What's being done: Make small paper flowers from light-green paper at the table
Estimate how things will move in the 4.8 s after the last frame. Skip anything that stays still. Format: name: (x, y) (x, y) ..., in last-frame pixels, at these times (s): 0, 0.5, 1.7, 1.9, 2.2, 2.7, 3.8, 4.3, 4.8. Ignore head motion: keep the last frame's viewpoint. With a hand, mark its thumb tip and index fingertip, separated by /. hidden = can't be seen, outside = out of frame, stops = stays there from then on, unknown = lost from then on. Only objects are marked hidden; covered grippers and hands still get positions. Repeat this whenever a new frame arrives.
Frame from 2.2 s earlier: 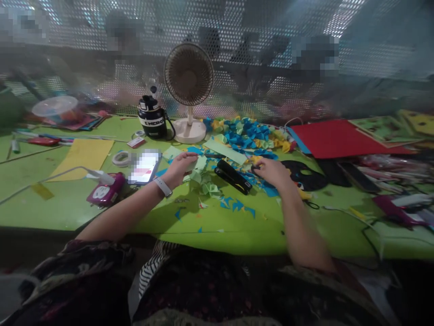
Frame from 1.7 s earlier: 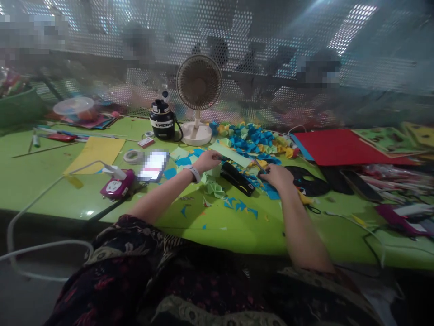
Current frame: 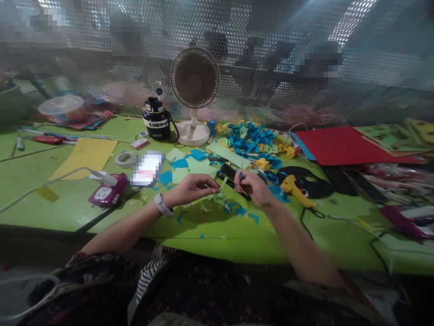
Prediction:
blue-handled quilling tool: (241, 177) (241, 183) (238, 187) (238, 187) (239, 186) (240, 181) (226, 185) stops
thin light-green paper strip: (223, 184) (222, 191) (217, 184) (221, 186) (225, 188) (223, 179) (217, 176) stops
right hand: (240, 181)/(239, 182) (225, 186)/(223, 188) (224, 192)/(221, 184) (224, 185)/(223, 184) (227, 183)/(227, 186) (228, 179)/(232, 177) (223, 184)/(226, 193) stops

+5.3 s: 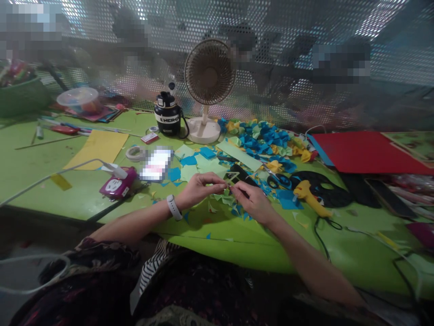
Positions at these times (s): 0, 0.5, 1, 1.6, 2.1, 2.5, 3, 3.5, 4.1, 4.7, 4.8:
left hand: (226, 188)/(227, 187) (222, 178)/(218, 181) (223, 180)/(220, 183) stops
right hand: (230, 188)/(237, 199) (227, 192)/(227, 187) (227, 193)/(225, 191) (228, 190)/(226, 189) (228, 191)/(226, 189) (228, 191)/(226, 188) (228, 192)/(225, 189) stops

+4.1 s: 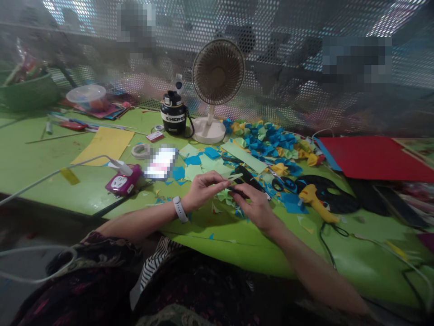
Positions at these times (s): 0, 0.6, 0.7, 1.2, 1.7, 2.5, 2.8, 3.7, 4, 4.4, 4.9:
thin light-green paper strip: (234, 177) (232, 177) (232, 178) (231, 183) (232, 183) (232, 181) (232, 181) (232, 184) (231, 186) (229, 182) (229, 181)

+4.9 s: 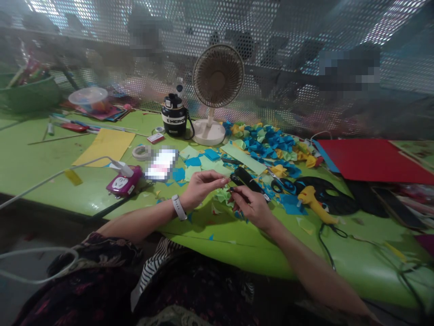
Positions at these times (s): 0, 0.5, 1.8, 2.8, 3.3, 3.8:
blue-handled quilling tool: (239, 192) (241, 194) (252, 186) (239, 184) (238, 186) (239, 191)
thin light-green paper strip: (229, 182) (226, 177) (238, 185) (235, 176) (237, 178) (238, 184)
left hand: (227, 182)/(224, 180) (224, 175)/(221, 175) (235, 195)/(235, 194) (229, 184)/(231, 181) (231, 188)/(231, 184) (231, 189)/(230, 186)
right hand: (232, 194)/(229, 194) (233, 196)/(234, 197) (241, 184)/(241, 187) (235, 186)/(236, 196) (234, 189)/(233, 199) (233, 191)/(231, 201)

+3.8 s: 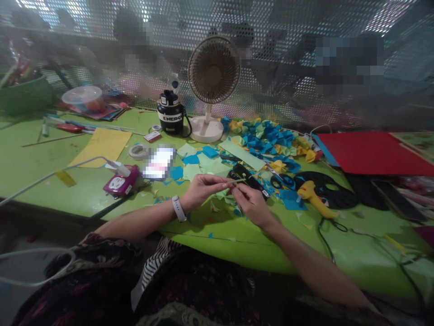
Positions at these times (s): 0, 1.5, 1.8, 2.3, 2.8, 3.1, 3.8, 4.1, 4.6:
right hand: (231, 189)/(230, 198) (228, 192)/(226, 189) (229, 192)/(225, 189) (233, 188)/(228, 190) (229, 192)/(227, 186) (232, 190)/(226, 187) (233, 189)/(229, 193) (230, 192)/(227, 187) (231, 191)/(226, 188)

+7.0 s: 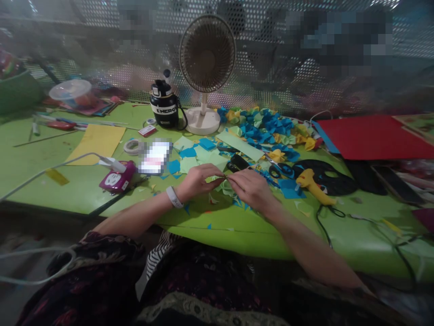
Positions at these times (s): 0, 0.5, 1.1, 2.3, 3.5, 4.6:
thin light-green paper strip: (226, 177) (225, 199) (258, 163) (239, 174) hidden hidden
light-green paper flower: hidden (223, 185) (222, 184) (230, 174) (226, 172) (225, 164)
yellow hot glue gun: (313, 187) (313, 187) (313, 187) (313, 187) (321, 176) (288, 181)
left hand: (223, 181)/(227, 179) (217, 181)/(218, 178) (217, 184)/(216, 183) (225, 180)/(221, 177) (225, 175)/(220, 174) (221, 168)/(218, 167)
right hand: (228, 180)/(225, 179) (229, 201)/(224, 203) (258, 165)/(255, 166) (238, 179)/(239, 179) (315, 182)/(322, 175) (268, 188)/(267, 187)

